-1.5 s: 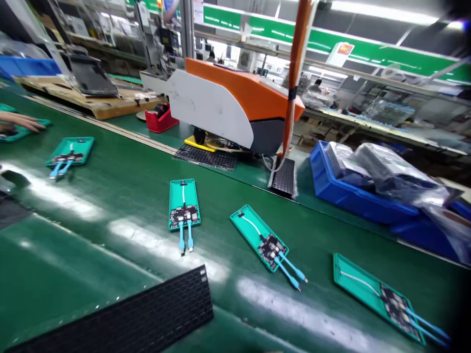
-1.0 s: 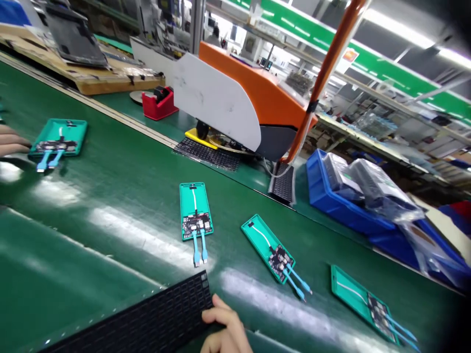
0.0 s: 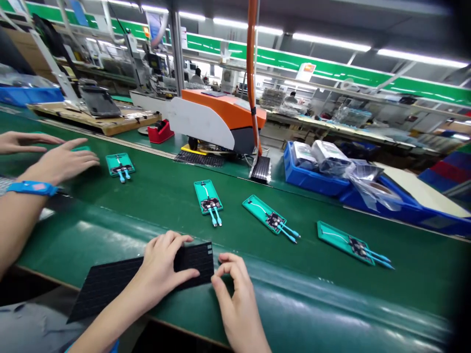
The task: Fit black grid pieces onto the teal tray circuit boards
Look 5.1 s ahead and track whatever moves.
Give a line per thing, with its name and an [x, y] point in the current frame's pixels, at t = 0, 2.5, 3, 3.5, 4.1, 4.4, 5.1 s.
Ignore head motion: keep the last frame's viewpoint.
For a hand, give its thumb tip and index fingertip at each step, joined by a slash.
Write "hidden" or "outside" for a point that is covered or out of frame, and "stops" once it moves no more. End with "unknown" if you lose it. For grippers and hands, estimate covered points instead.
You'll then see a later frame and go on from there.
black grid sheet: [144, 279] [151, 264] stops
teal tray with circuit board and blue cables: hidden [206, 220] [215, 263] [215, 260] [201, 247] stops
left hand: [197, 270]/[194, 244] [205, 233]/[218, 194] [207, 278]/[240, 238] [208, 261]/[233, 243] [212, 266]/[236, 248] [212, 268]/[236, 248] [212, 264]/[235, 251]

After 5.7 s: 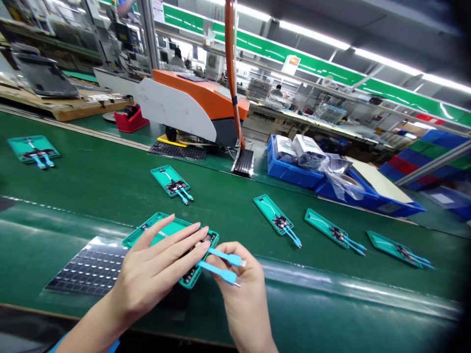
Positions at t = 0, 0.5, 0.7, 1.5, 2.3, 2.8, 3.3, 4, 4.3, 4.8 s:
teal tray with circuit board and blue cables: [171, 248] [173, 245] [176, 244] [174, 240] hidden hidden hidden [200, 184] [201, 181] [197, 185]
left hand: [182, 267]/[207, 247] [179, 263]/[205, 247] [179, 262]/[205, 247] [169, 257]/[200, 239] [178, 268]/[198, 248] [178, 251]/[189, 237] [178, 249]/[193, 236] [186, 200]/[197, 199] [184, 194]/[200, 195] [156, 215]/[168, 214]
right hand: [205, 258]/[212, 262] [207, 258]/[209, 266] [206, 260]/[208, 268] [201, 270]/[190, 253] [192, 266]/[203, 236] [186, 266]/[197, 228] [186, 256]/[197, 230] [218, 257]/[221, 234] [215, 259]/[218, 237] [210, 262]/[212, 244]

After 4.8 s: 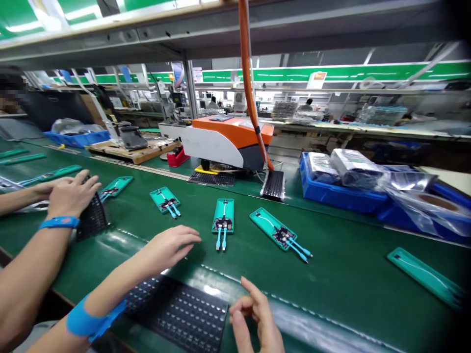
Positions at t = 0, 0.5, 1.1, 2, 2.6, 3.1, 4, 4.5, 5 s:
black grid sheet: [173, 309] [173, 309] [165, 309] [169, 308] [176, 319] [178, 317] [197, 291] [185, 319] [182, 315]
left hand: [190, 243]/[200, 242] [183, 316]/[186, 284] [211, 345]/[222, 286] [224, 335]/[225, 282] [229, 295]/[229, 295] [234, 297]/[231, 292] [161, 254]/[162, 238] [225, 304]/[223, 290] [225, 301]/[224, 278]
right hand: [240, 307]/[242, 282] [239, 304]/[239, 296] [229, 327]/[229, 306] [235, 316]/[236, 296] [240, 319]/[239, 307] [238, 312]/[242, 299] [258, 296]/[265, 286] [233, 306]/[234, 304] [235, 312]/[227, 306]

